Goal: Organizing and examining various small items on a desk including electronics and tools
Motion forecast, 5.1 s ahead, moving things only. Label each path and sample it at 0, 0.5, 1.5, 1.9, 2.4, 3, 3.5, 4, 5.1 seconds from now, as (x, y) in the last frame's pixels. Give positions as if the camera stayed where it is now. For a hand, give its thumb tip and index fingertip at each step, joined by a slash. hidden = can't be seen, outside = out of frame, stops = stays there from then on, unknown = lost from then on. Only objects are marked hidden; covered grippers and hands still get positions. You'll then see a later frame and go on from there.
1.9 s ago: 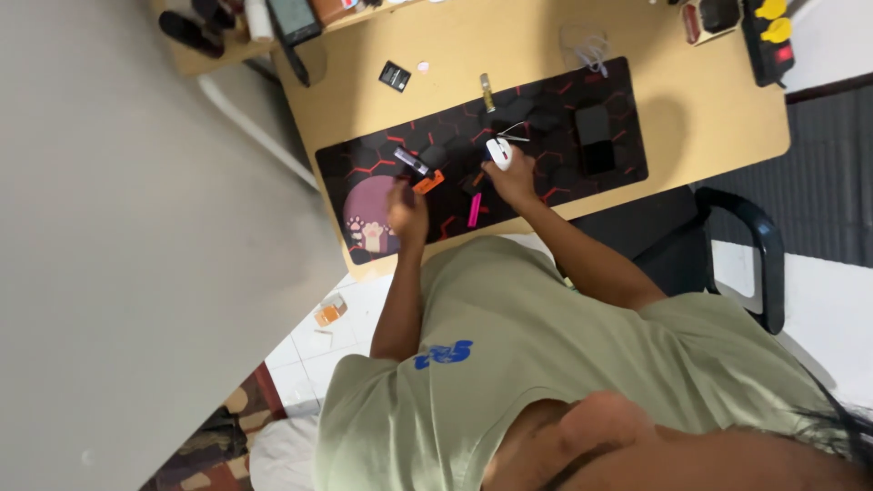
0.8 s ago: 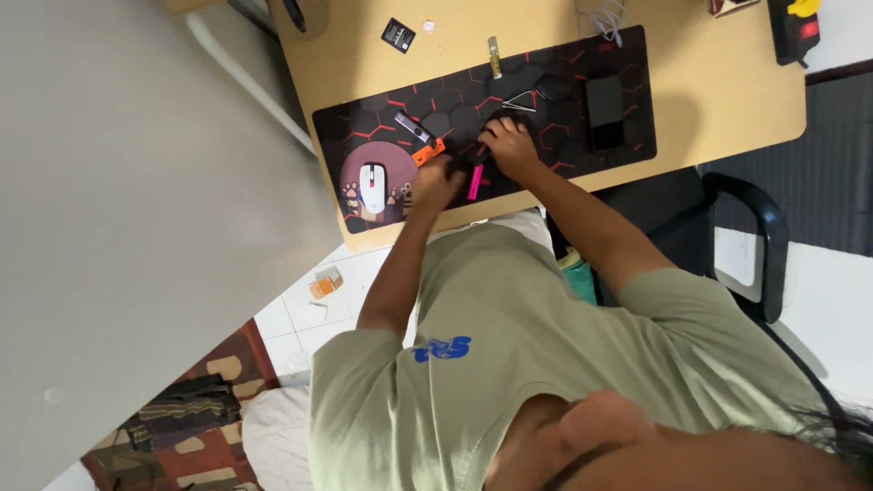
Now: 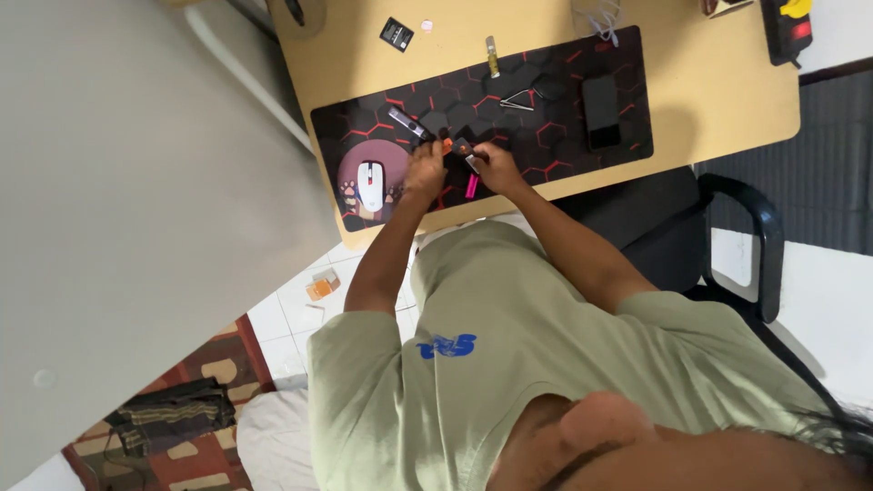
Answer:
flat orange piece: (443, 146) hidden hidden hidden hidden outside outside hidden hidden
black holder with white label: (467, 151) (440, 168) (469, 143) (547, 100) (589, 78) outside outside stops
coiled white cable: (600, 16) (600, 16) (600, 16) (600, 16) (600, 16) (600, 16) (600, 16) (600, 16) (624, 69)
left hand: (445, 168)/(440, 139) (427, 192)/(415, 170) (464, 131)/(456, 122) (523, 94)/(519, 83) (552, 76)/(540, 60) outside outside outside/(478, 16) (654, 60)/(638, 56)
right hand: (469, 159)/(470, 148) (450, 168)/(446, 153) (469, 150)/(473, 139) (562, 105)/(566, 94) (612, 86)/(614, 74) outside outside (577, 9)/(587, 2) (638, 97)/(642, 89)

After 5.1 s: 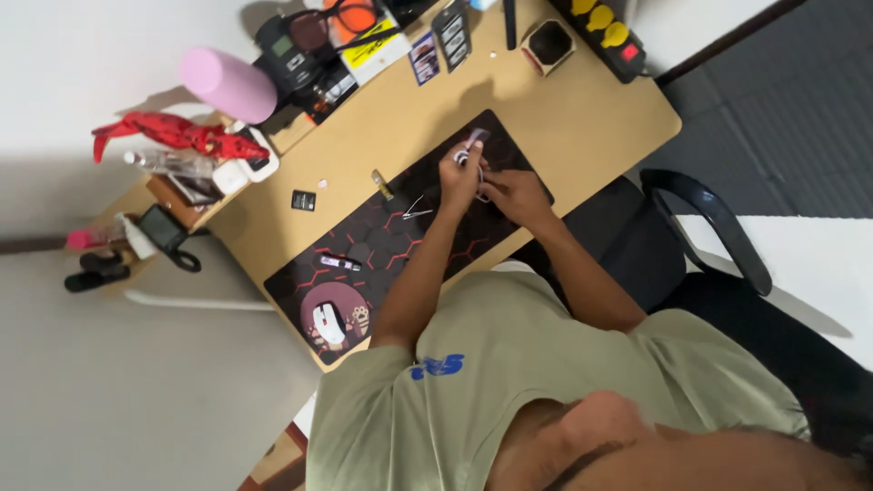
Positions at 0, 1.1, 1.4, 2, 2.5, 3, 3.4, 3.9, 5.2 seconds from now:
coiled white cable: (471, 155) (535, 169) (542, 147) (592, 214) (628, 222) (670, 232) (659, 211) (645, 190) hidden
left hand: (486, 144)/(478, 141) (525, 122)/(519, 114) (570, 136)/(564, 128) (517, 174)/(507, 163) (477, 189)/(474, 179) (405, 233)/(401, 228) (408, 244)/(403, 239) (379, 273)/(372, 269) (425, 274)/(404, 268)
right hand: (480, 182)/(481, 174) (559, 161)/(549, 148) (570, 154)/(560, 153) (616, 182)/(605, 191) (608, 159)/(594, 169) (678, 217)/(667, 221) (662, 199)/(667, 203) (644, 197)/(666, 212) (492, 201)/(503, 162)

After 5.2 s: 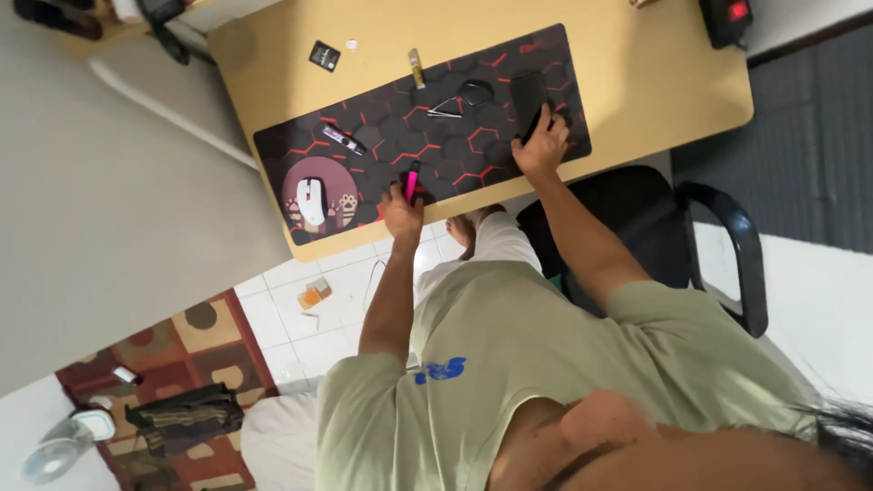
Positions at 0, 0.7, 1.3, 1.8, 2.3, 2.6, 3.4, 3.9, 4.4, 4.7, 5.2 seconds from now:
pink lighter: (411, 185) (427, 171) (500, 110) (545, 110) (550, 96) stops
left hand: (419, 198)/(399, 184) (432, 191)/(411, 176) (403, 175)/(403, 165) (390, 166)/(392, 157) (399, 192)/(400, 187) (372, 253)/(368, 243) (273, 347)/(265, 345) (287, 298)/(278, 293) (296, 240)/(280, 221) (295, 252)/(273, 231) (295, 290)/(287, 275)
right hand: (517, 143)/(545, 103) (425, 183)/(428, 176) (504, 114)/(505, 106) (548, 118)/(555, 112) (471, 159)/(464, 143) (379, 259)/(371, 247) (367, 304)/(357, 299) (380, 248)/(369, 244) (428, 230)/(423, 224) (449, 241)/(450, 234) (384, 239)/(380, 231)

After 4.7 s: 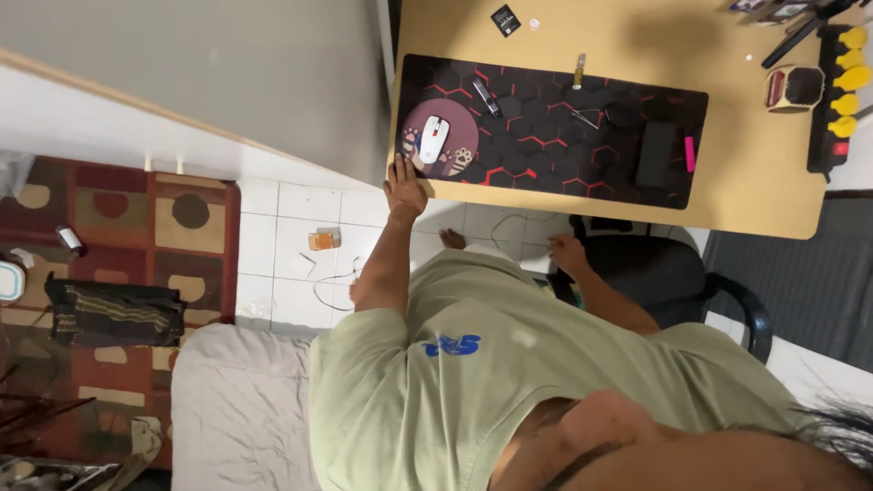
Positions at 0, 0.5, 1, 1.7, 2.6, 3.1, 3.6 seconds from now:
white cigarette: (307, 258) (307, 258) (307, 258) hidden (273, 245) (341, 210) (418, 188)
left hand: (419, 186)/(408, 158) (393, 223)/(385, 206) (247, 331)/(240, 323) (225, 311)/(232, 307) (219, 278)/(221, 268) (314, 234)/(314, 229) (424, 215)/(428, 200)
right hand: (549, 240)/(548, 235) (491, 213)/(488, 205) (371, 291)/(378, 282) (310, 280)/(315, 273) (312, 385)/(327, 381) (406, 325)/(415, 320) (468, 360)/(468, 357)

